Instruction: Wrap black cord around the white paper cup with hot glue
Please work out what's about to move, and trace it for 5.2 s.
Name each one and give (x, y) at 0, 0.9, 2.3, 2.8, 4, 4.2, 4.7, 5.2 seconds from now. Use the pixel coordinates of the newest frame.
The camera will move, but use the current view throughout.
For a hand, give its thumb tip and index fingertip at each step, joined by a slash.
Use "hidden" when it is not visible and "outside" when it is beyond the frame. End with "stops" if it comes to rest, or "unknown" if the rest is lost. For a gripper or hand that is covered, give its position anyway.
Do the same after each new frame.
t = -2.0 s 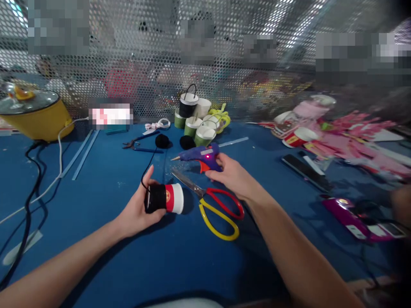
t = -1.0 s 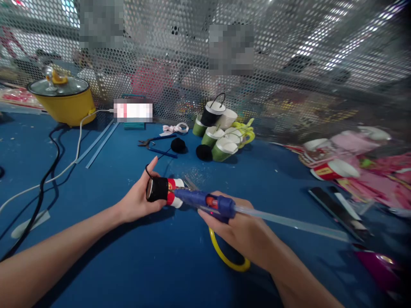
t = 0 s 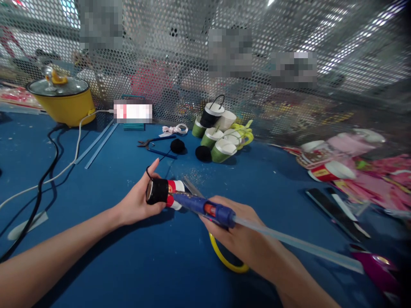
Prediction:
white and red paper cup wrapped in black cord: (165, 192) (166, 193) (166, 197) (166, 194) (170, 200) (169, 198) stops
blue hot glue gun: (207, 209) (208, 207) (208, 206) (206, 212) (211, 201) (211, 204) (220, 195) (214, 171)
left hand: (165, 203)/(158, 158) (165, 205)/(162, 159) (164, 207)/(162, 160) (166, 203)/(157, 161) (162, 210)/(164, 165) (165, 209)/(163, 162) (166, 207)/(159, 160) (164, 206)/(158, 160)
right hand: (205, 213)/(207, 219) (206, 212)/(206, 217) (205, 212)/(208, 219) (203, 220)/(207, 225) (207, 208)/(213, 215) (208, 210)/(214, 219) (211, 206)/(214, 204) (214, 172)/(222, 182)

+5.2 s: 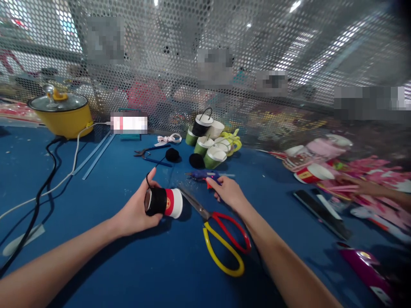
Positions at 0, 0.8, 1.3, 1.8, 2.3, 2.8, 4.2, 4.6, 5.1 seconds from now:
white and red paper cup wrapped in black cord: (164, 202) (166, 206) (167, 210) (169, 211) (173, 216) (172, 212) (169, 216) (167, 209) (165, 208)
blue hot glue gun: (207, 177) (209, 181) (209, 181) (209, 181) (209, 181) (209, 181) hidden (207, 181) (218, 177)
ball of black cord: (172, 155) (172, 155) (172, 155) (172, 155) (172, 155) (172, 155) (174, 160) (181, 162) (181, 162)
left hand: (161, 213)/(154, 168) (162, 217)/(155, 170) (163, 222)/(160, 173) (162, 221)/(163, 176) (162, 226)/(167, 182) (169, 228)/(167, 180) (168, 226)/(156, 172) (166, 218)/(151, 169) (164, 216)/(152, 169)
right hand: (207, 178)/(215, 187) (170, 186)/(176, 190) (168, 186)/(174, 192) (168, 190)/(174, 194) (171, 189)/(177, 197) (172, 189)/(177, 196) (180, 157)/(181, 164) (213, 190)/(213, 190) (213, 191)/(214, 192)

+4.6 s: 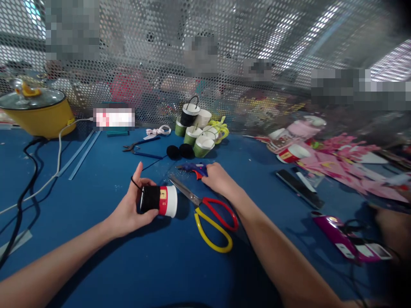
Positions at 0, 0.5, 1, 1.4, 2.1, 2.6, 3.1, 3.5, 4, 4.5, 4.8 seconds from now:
blue hot glue gun: (197, 169) (206, 164) (193, 197) (192, 201) (195, 198) (196, 195) (196, 192) (196, 198) (192, 207) (195, 200) (194, 207)
left hand: (158, 208)/(140, 163) (156, 207)/(141, 163) (154, 202)/(140, 163) (155, 203)/(141, 162) (154, 208)/(147, 163) (155, 211)/(151, 165) (155, 212)/(153, 167) (156, 209)/(149, 164) stops
right hand: (203, 177)/(203, 177) (202, 178)/(203, 178) (191, 207)/(193, 211) (191, 210)/(195, 213) (193, 205)/(196, 211) (194, 204)/(196, 211) (196, 206)/(191, 204) (194, 207)/(196, 214) (193, 215)/(197, 220) (192, 207)/(197, 213) (194, 214)/(196, 219)

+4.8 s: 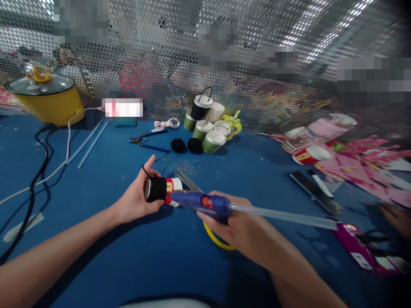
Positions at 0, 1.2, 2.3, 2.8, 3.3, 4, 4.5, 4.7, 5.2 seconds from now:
white and red paper cup wrapped in black cord: (163, 190) (165, 195) (163, 191) (164, 192) (166, 194) (166, 195) (165, 196) (167, 198) (170, 204)
blue hot glue gun: (203, 204) (205, 193) (202, 205) (216, 182) (211, 165) stops
left hand: (161, 200)/(154, 156) (164, 205)/(161, 159) (164, 199)/(153, 156) (163, 200)/(153, 156) (164, 202)/(159, 159) (164, 205)/(161, 159) (164, 205)/(159, 159) (164, 207)/(160, 162) (164, 213)/(166, 167)
right hand: (202, 210)/(204, 215) (202, 201)/(202, 203) (202, 213)/(207, 218) (208, 194)/(212, 194) (208, 166)/(214, 175) (167, 182)/(171, 189) (169, 183)/(170, 186) (173, 180)/(177, 182) (172, 179)/(175, 184)

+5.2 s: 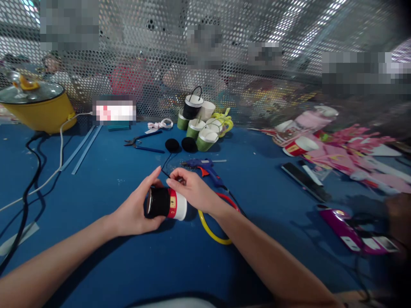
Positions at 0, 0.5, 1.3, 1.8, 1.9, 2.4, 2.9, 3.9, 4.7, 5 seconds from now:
white and red paper cup wrapped in black cord: (166, 204) (170, 204) (168, 199) (170, 201) (170, 202) (164, 201) (165, 201) (169, 206) (161, 195) (158, 191)
ball of black cord: (172, 145) (172, 145) (172, 145) (172, 145) (172, 145) (172, 145) (172, 145) (166, 137) (163, 140) (163, 140)
left hand: (161, 213)/(160, 167) (164, 217)/(166, 173) (167, 206)/(168, 185) (167, 211)/(169, 178) (167, 211)/(170, 177) (165, 203)/(161, 176) (166, 207)/(161, 175) (168, 214)/(151, 161) (161, 202)/(148, 159) (158, 196)/(144, 157)
right hand: (167, 179)/(171, 184) (169, 181)/(172, 187) (170, 182)/(172, 186) (169, 180)/(172, 186) (170, 180)/(173, 186) (168, 183)/(171, 189) (166, 177)/(168, 180) (173, 128)/(173, 134) (203, 174)/(209, 180) (196, 184)/(196, 186)

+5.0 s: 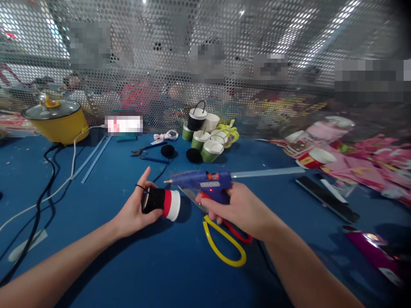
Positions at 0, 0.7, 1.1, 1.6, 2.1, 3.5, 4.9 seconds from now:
blue hot glue gun: (204, 182) (196, 201) (196, 202) (199, 203) (200, 194) (195, 210) (207, 171)
right hand: (199, 197)/(199, 200) (196, 212)/(192, 211) (197, 208)/(199, 213) (203, 211)/(195, 208) (198, 204)/(195, 204) (198, 216)/(195, 218) (208, 171)/(214, 178)

